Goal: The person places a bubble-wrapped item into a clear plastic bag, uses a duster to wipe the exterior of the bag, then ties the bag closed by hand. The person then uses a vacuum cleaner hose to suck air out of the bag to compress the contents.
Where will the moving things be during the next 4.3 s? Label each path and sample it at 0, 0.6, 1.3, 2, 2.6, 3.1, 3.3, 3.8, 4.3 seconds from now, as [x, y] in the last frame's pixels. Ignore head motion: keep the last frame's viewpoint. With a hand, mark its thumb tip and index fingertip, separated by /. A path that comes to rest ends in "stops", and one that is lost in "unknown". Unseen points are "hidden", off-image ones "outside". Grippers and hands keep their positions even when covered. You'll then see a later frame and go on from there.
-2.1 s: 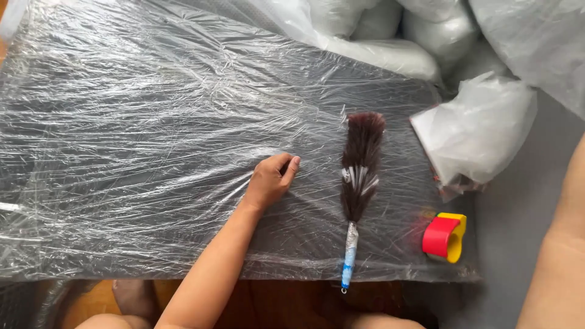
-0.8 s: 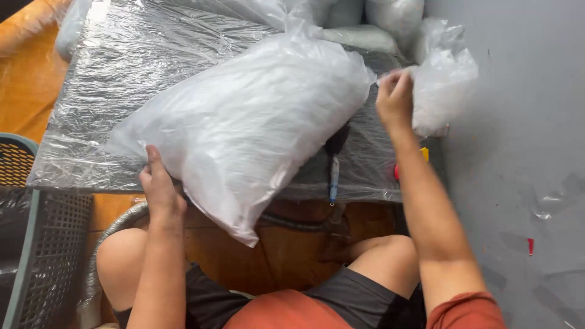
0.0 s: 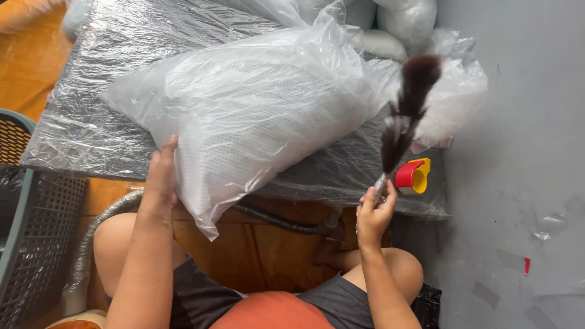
white pillow in clear plastic bag: [251, 110] [244, 123] [247, 110] [283, 105] [298, 105] [298, 116] [285, 102] [280, 102] [267, 99]
dark feather duster: [400, 128] [280, 116] [285, 89] [345, 75] [208, 152] [269, 85] [318, 82] [368, 114] [365, 104]
left hand: [174, 130]/[176, 142] [168, 145]/[166, 149] [253, 159]/[203, 117] [253, 160]/[210, 111] [214, 127]/[205, 118] [280, 181]/[265, 125] [259, 171]/[254, 128] [211, 149]/[218, 101] [188, 131]/[192, 78]
right hand: [370, 188]/[381, 180] [326, 175]/[322, 155] [333, 139]/[331, 119] [395, 140]/[400, 126] [303, 198]/[307, 188] [357, 155]/[365, 140] [365, 150]/[370, 134] [389, 155]/[389, 153] [387, 161]/[385, 166]

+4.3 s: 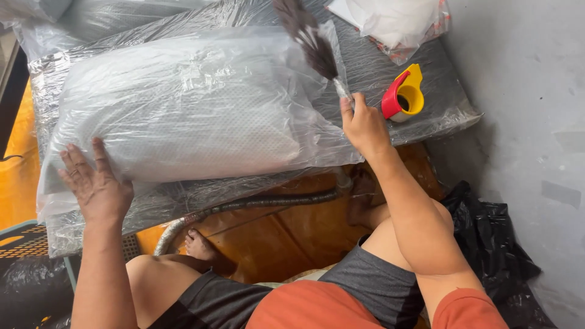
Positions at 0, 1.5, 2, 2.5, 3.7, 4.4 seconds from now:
white pillow in clear plastic bag: [187, 110] [172, 139] [184, 131] [173, 131] [129, 144] [129, 155]
dark feather duster: [313, 44] [248, 118] [252, 157] [284, 43] [200, 179] [187, 78]
left hand: [130, 182]/[95, 139] [107, 169]/[118, 179] [173, 206]/[177, 208] [185, 198]/[184, 199] [189, 219]/[132, 228] [203, 204]/[142, 225]
right hand: [343, 105]/[349, 109] [321, 131]/[331, 153] [317, 129]/[330, 149] [304, 114]/[325, 117] [263, 184]/[281, 176] [253, 119]/[248, 104]

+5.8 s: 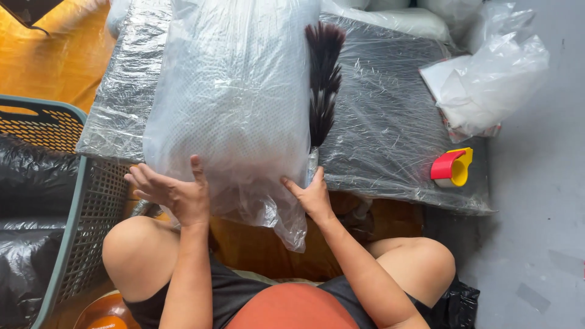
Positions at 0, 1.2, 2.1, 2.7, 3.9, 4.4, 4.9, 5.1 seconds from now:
white pillow in clear plastic bag: [236, 96] [328, 121] [283, 141] [291, 144] [295, 125] [299, 120] [301, 116] [301, 112]
dark feather duster: [322, 99] [155, 98] [368, 102] [306, 139] [384, 124] [380, 113] [407, 60] [433, 30]
left hand: [203, 160]/[154, 161] [208, 205]/[230, 204] [153, 207]/[171, 199] [283, 217]/[240, 177] [274, 191]/[246, 155] [302, 190]/[260, 147] [300, 190]/[260, 152] [299, 190]/[259, 154]
right hand: [279, 181]/[309, 173] [256, 189]/[260, 177] [347, 226]/[350, 219] [339, 242]/[342, 230] [386, 204]/[388, 191] [396, 184]/[398, 169] [417, 124]/[422, 111] [442, 100]/[449, 92]

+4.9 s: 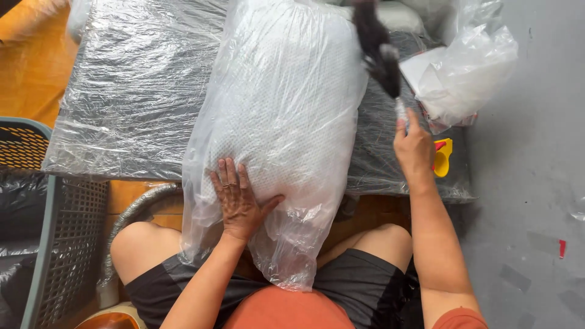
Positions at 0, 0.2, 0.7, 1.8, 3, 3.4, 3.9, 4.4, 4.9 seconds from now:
white pillow in clear plastic bag: [279, 123] [278, 119] [280, 127] [282, 122] [266, 149] [265, 154] [280, 138] [280, 148] [283, 147]
dark feather duster: [382, 59] [406, 28] [280, 87] [360, 115] [320, 167] [303, 168] [295, 168] [390, 119] [388, 111]
left hand: [284, 196]/[239, 162] [283, 196]/[239, 164] [281, 199]/[238, 168] [278, 201]/[238, 167] [183, 185]/[201, 185] [183, 190]/[198, 191] [200, 192]/[225, 194] [210, 203]/[236, 217] [219, 199]/[205, 180]
right hand: [395, 123]/[399, 109] [418, 97]/[424, 90] [356, 115]/[350, 97] [377, 185]/[374, 184] [355, 253]/[354, 248] [350, 250]/[347, 244] [346, 237]/[343, 233] [389, 184]/[395, 180] [322, 207]/[345, 186]

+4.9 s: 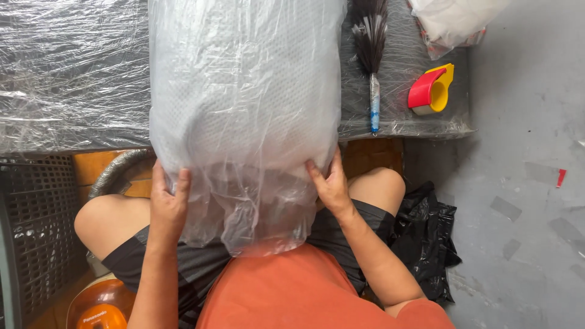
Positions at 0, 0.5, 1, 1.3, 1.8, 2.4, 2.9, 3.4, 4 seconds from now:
white pillow in clear plastic bag: [245, 96] [269, 65] [269, 67] [271, 72] [271, 71] [274, 75] [270, 56] [270, 56] [279, 63]
gray vacuum hose: [135, 157] [135, 157] [135, 157] [135, 157] [135, 157] [135, 157] [135, 157] [140, 156] [155, 159]
left hand: [175, 170]/[159, 147] [206, 101]/[199, 88] [249, 178]/[210, 150] [177, 157]/[177, 152] [191, 153]/[182, 150] [224, 198]/[189, 180] [283, 211]/[284, 207] [318, 211]/[318, 198] [303, 163]/[293, 156]
right hand: [303, 162]/[329, 134] [356, 79]/[375, 65] [320, 155]/[351, 131] [387, 131]/[381, 131] [407, 168]/[405, 156] [289, 199]/[283, 197] [328, 159]/[330, 151] [310, 194]/[316, 185] [330, 194]/[327, 180]

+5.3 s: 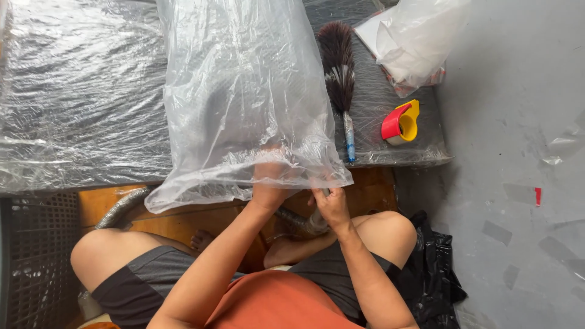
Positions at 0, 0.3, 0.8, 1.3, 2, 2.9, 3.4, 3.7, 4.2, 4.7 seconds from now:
gray vacuum hose: [137, 196] [142, 193] [139, 197] [144, 191] [141, 186] [145, 182] [160, 172] [168, 168] [156, 182] [149, 198]
left hand: [299, 170]/[290, 176] [304, 169]/[290, 176] [300, 170]/[301, 172] [292, 164]/[281, 168] [294, 162]/[286, 168] [315, 165]/[307, 164] [315, 172]/[312, 169] [309, 172]/[310, 167] [306, 163]/[303, 163] [310, 155]/[298, 149]
right hand: [308, 180]/[305, 191] [306, 177]/[303, 188] [306, 166]/[325, 144] [306, 163]/[322, 155] [301, 156]/[324, 145] [304, 153]/[316, 147] [318, 151]/[328, 140] [319, 160]/[328, 145] [323, 204]/[322, 198] [330, 131]/[333, 133]

